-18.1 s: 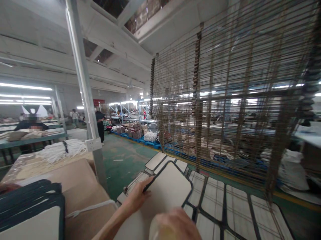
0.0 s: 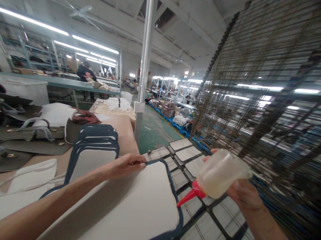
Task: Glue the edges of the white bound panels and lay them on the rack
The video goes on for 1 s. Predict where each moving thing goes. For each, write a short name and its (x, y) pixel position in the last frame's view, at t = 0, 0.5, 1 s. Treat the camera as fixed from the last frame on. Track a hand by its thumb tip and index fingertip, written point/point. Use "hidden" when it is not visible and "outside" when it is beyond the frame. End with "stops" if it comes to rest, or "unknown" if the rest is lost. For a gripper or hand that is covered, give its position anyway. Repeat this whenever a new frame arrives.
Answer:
translucent glue bottle with red nozzle: (219, 174) (219, 176) (230, 187)
white panel with dark blue binding: (125, 208) (118, 198) (125, 191)
left hand: (147, 167)/(145, 172) (143, 159)/(136, 165) (142, 155)/(141, 160)
right hand: (235, 177)/(217, 152) (231, 179)/(218, 154) (233, 194)/(244, 168)

